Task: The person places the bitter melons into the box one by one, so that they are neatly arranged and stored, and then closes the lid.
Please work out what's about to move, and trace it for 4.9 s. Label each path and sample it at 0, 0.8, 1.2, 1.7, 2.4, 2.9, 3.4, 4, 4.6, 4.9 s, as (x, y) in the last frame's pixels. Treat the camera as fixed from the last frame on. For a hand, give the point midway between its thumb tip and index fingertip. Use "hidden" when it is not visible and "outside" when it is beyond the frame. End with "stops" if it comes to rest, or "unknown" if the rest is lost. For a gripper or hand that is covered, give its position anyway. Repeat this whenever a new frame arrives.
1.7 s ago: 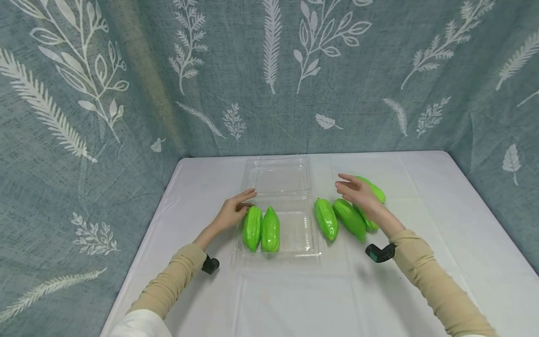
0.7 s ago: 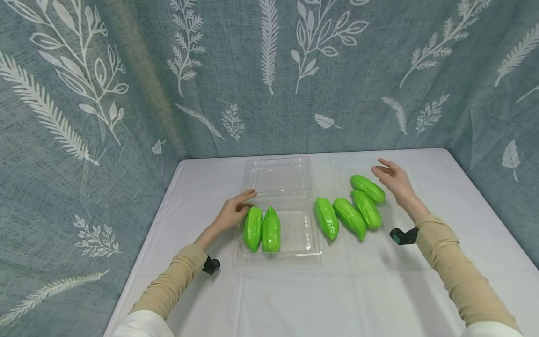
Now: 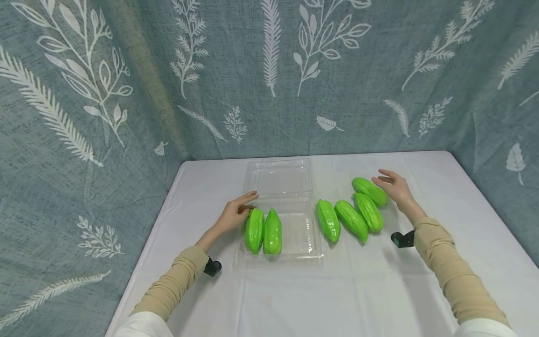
green bitter melon: (371, 192) (373, 189) (373, 189) (373, 189) (374, 190) (378, 186) (382, 180) (383, 172) (371, 171) (363, 171)
right hand: (363, 173) (362, 184) unknown

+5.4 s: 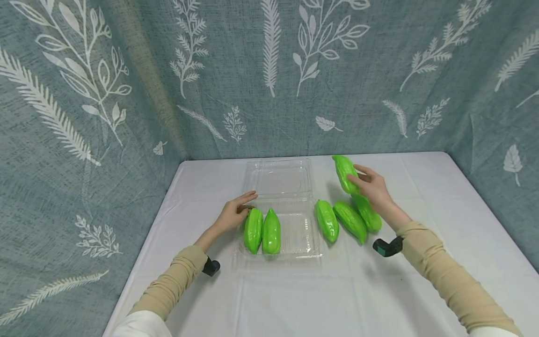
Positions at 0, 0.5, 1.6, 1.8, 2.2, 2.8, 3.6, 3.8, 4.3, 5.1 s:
green bitter melon: (346, 174) (331, 178) (301, 208) (299, 213) (296, 216) (291, 223) (289, 225) (289, 226) stops
right hand: (339, 170) (323, 174) (294, 201) (292, 205) (288, 208) (282, 214) (280, 218) (281, 220) (282, 227) (282, 228)

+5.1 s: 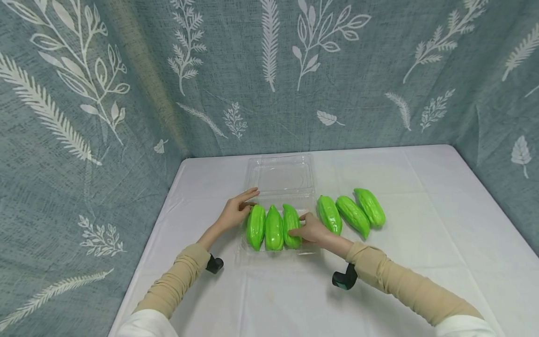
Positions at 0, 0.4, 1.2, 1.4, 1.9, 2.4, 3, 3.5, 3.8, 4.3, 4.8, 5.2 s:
right hand: (284, 225) (285, 221) (282, 211) (282, 209) (285, 204) (290, 203) (312, 189) (329, 182) (340, 176) unknown

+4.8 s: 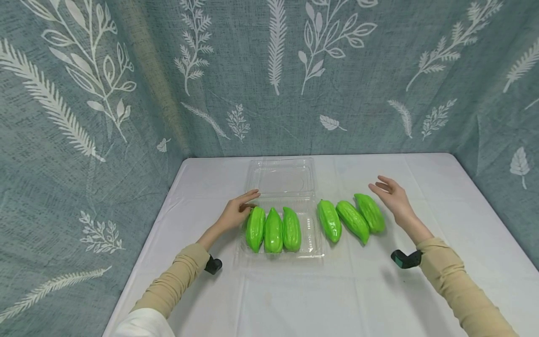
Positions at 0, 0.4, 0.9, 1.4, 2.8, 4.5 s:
green bitter melon: (371, 213) (371, 213) (371, 213) (370, 213) (369, 214) (379, 199)

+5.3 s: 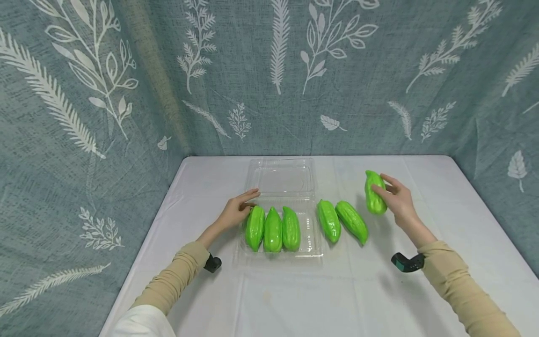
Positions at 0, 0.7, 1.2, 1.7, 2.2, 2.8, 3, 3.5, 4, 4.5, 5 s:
green bitter melon: (376, 193) (363, 193) (356, 193) (346, 196) (336, 200) (325, 205) (323, 206) (318, 210) (313, 214) (310, 217) (307, 220)
right hand: (364, 179) (353, 180) (346, 180) (336, 182) (326, 185) (315, 191) (313, 192) (308, 196) (303, 200) (299, 203) (294, 207)

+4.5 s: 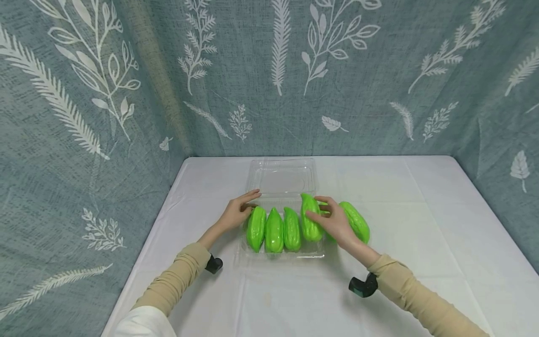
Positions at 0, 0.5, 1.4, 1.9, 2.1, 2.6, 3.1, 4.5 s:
green bitter melon: (311, 218) (308, 221) (304, 227) (309, 232) stops
right hand: (300, 204) (294, 207) (288, 213) (291, 212) (293, 212) (293, 212) (294, 211) (326, 198)

